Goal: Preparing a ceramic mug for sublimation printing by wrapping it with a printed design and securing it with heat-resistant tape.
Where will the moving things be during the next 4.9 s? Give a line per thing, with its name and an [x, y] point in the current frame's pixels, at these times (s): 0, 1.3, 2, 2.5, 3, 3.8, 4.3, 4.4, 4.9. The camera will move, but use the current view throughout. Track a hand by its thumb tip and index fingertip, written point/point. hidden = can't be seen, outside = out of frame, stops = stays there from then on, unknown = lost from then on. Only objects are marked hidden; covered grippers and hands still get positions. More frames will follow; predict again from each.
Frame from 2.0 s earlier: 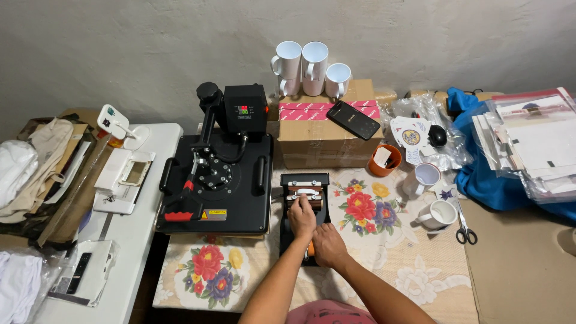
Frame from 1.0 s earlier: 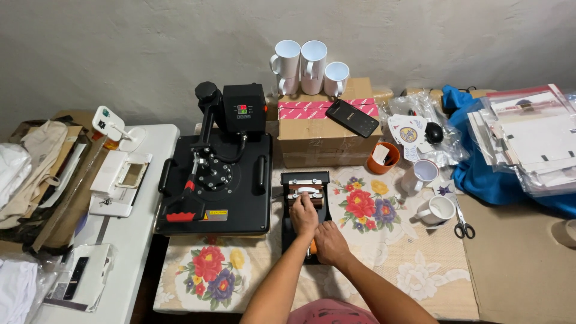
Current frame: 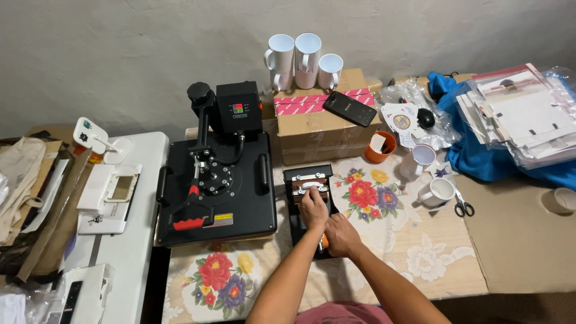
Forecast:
orange cloth: [325, 241] [326, 243] [386, 198] [386, 198] [386, 198] [386, 198] [339, 232] [338, 235] [335, 238]
right hand: [329, 238]/[328, 234] [332, 239]/[327, 234] [346, 289]/[304, 274] unknown

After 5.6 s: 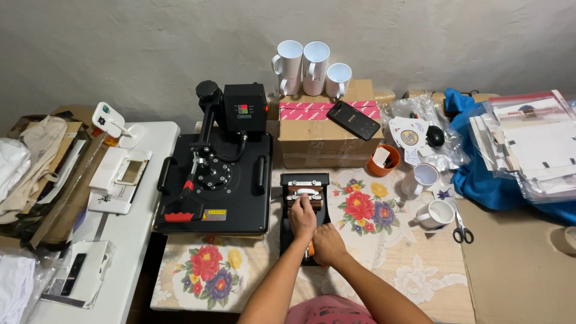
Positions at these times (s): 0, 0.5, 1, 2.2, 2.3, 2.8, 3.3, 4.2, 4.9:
right hand: [317, 249]/[317, 240] [316, 252]/[316, 238] [315, 252]/[316, 238] [315, 253]/[315, 237] [315, 253]/[315, 237] [315, 253]/[315, 237] [315, 254]/[315, 237] [316, 251]/[315, 237] [310, 258]/[307, 226]

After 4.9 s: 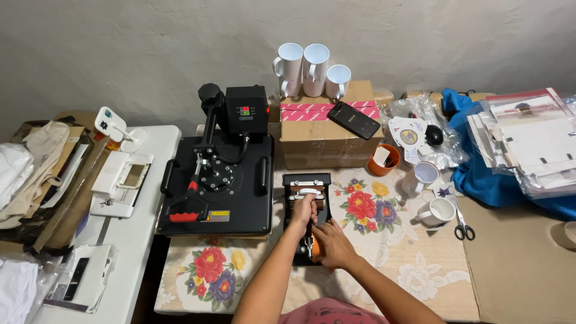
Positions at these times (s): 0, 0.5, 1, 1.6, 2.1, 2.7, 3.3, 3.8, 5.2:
right hand: [314, 259]/[311, 227] [319, 247]/[312, 228] [321, 252]/[315, 235] [318, 248]/[315, 236] [319, 251]/[316, 238] [322, 254]/[316, 236] [323, 249]/[322, 236] [321, 253]/[318, 229] [320, 253]/[319, 235]

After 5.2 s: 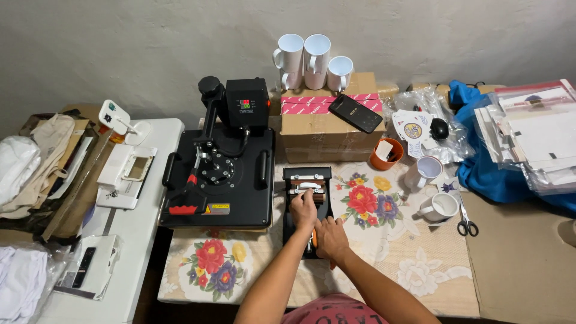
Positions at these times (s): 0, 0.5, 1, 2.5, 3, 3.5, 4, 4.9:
white ceramic mug: [309, 185] [309, 185] [309, 185] [347, 208] [374, 229] [394, 255] [372, 258] outside
orange cloth: [315, 239] [316, 236] [332, 224] [357, 208] [391, 236] [413, 261] [395, 267] outside
brown paper mug wrap: hidden hidden hidden [339, 209] [366, 229] [376, 207] [383, 197] hidden
left hand: [310, 192]/[315, 205] [314, 236]/[314, 253] [322, 289]/[311, 294] [327, 309]/[320, 311] [368, 242]/[365, 231] [364, 204]/[365, 203] [342, 224]/[337, 219] outside
right hand: [319, 248]/[318, 230] [316, 246]/[317, 228] [340, 225]/[344, 225] [361, 212]/[366, 201] [388, 244]/[395, 236] [411, 269]/[416, 259] [391, 273]/[399, 255] outside

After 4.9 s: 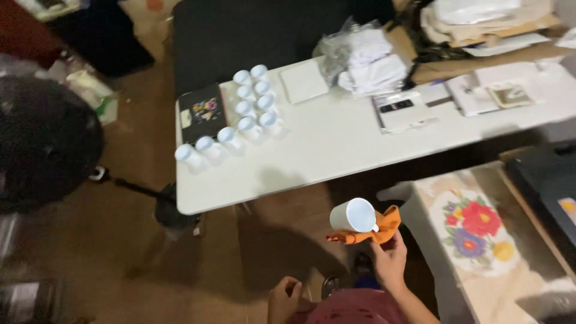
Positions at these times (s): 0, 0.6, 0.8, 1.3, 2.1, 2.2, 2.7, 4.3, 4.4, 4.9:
white ceramic mug: [354, 216] [281, 197] [263, 205] [220, 218] [211, 216] [214, 217] [214, 217] hidden hidden hidden
orange cloth: [376, 229] [293, 194] [273, 199] [226, 208] [215, 201] [219, 199] [269, 207] outside outside outside
left hand: [300, 285]/[301, 288] [265, 275]/[265, 280] [254, 269]/[254, 272] [248, 253]/[250, 257] [198, 255]/[199, 258] [196, 256]/[200, 258] [226, 252]/[224, 255] outside outside outside
right hand: [373, 240]/[382, 224] [290, 201]/[295, 193] [274, 205]/[277, 199] [226, 210]/[228, 203] [221, 206]/[222, 201] [226, 205]/[228, 202] [264, 214]/[270, 208] outside outside outside

